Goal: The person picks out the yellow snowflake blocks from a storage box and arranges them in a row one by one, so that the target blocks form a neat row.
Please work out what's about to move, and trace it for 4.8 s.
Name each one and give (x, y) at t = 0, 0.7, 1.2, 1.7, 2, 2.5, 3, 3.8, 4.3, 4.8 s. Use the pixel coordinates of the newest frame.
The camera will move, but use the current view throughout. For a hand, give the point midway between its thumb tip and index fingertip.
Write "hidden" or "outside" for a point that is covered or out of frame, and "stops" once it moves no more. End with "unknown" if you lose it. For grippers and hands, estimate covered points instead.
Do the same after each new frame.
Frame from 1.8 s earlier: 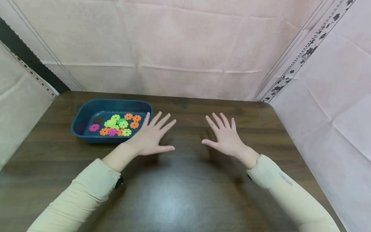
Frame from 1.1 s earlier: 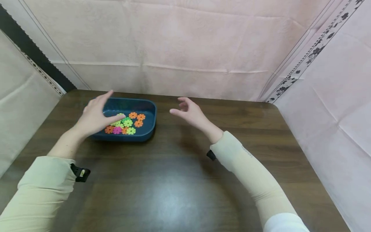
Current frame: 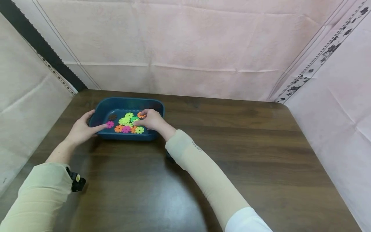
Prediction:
yellow snowflake block: (140, 130) (141, 130) (142, 130) (142, 120) (153, 109) (182, 110) (194, 122) stops
right hand: (136, 120) (142, 129) (142, 127) (142, 116) (153, 106) (182, 108) (194, 120) (190, 113) (152, 103) (139, 114)

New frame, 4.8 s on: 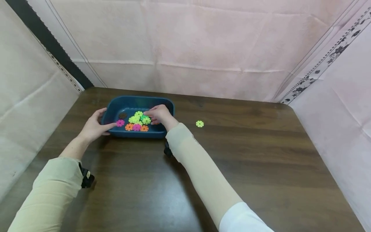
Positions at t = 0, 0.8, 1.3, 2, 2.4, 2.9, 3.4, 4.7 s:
yellow snowflake block: (146, 121) (143, 122) (145, 122) (145, 109) (157, 102) (183, 99) (202, 107) (209, 124)
right hand: (145, 113) (144, 120) (146, 117) (145, 106) (157, 99) (185, 98) (202, 105) (210, 122)

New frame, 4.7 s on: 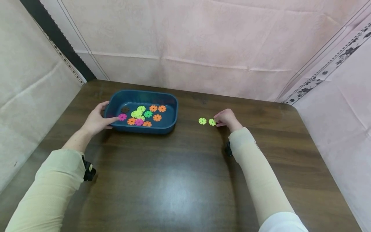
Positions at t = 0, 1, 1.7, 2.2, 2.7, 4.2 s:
yellow snowflake block: (141, 119) (141, 119) (141, 119) (145, 120) (147, 121) (173, 102)
left hand: (113, 109) (119, 110) stops
right hand: (213, 119) (160, 98) (151, 118) (145, 121) (146, 119) (171, 98)

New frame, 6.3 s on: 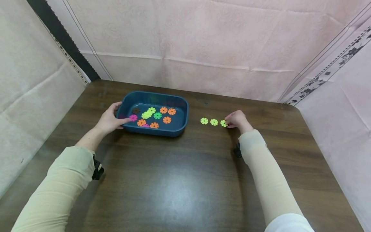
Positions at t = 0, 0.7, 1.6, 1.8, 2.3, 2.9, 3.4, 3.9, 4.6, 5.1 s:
yellow snowflake block: (148, 114) (148, 114) (148, 114) (148, 114) (147, 114) (148, 114) (147, 114) (149, 110) (162, 101) (184, 103)
right hand: (224, 121) (189, 97) (149, 107) (148, 109) (146, 112) (148, 114) (148, 112) (148, 107) (163, 98) (185, 101)

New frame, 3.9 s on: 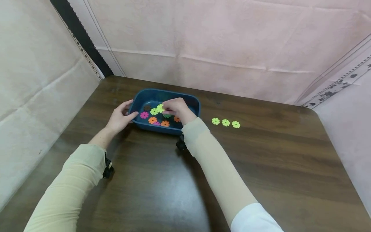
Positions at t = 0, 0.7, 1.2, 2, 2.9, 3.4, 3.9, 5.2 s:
yellow snowflake block: (161, 108) (175, 100) (197, 103) (242, 113) (247, 125) stops
right hand: (160, 105) (175, 97) (198, 101) (244, 112) (247, 123) (245, 116) (198, 91) (155, 105)

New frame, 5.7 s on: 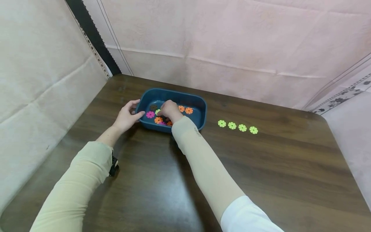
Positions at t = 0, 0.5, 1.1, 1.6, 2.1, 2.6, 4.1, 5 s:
yellow snowflake block: (158, 112) (159, 112) (162, 111) (163, 107) (169, 105) (183, 101) (264, 123) (265, 132)
right hand: (158, 114) (158, 114) (160, 108) (162, 104) (168, 101) (183, 98) (263, 121) (264, 123)

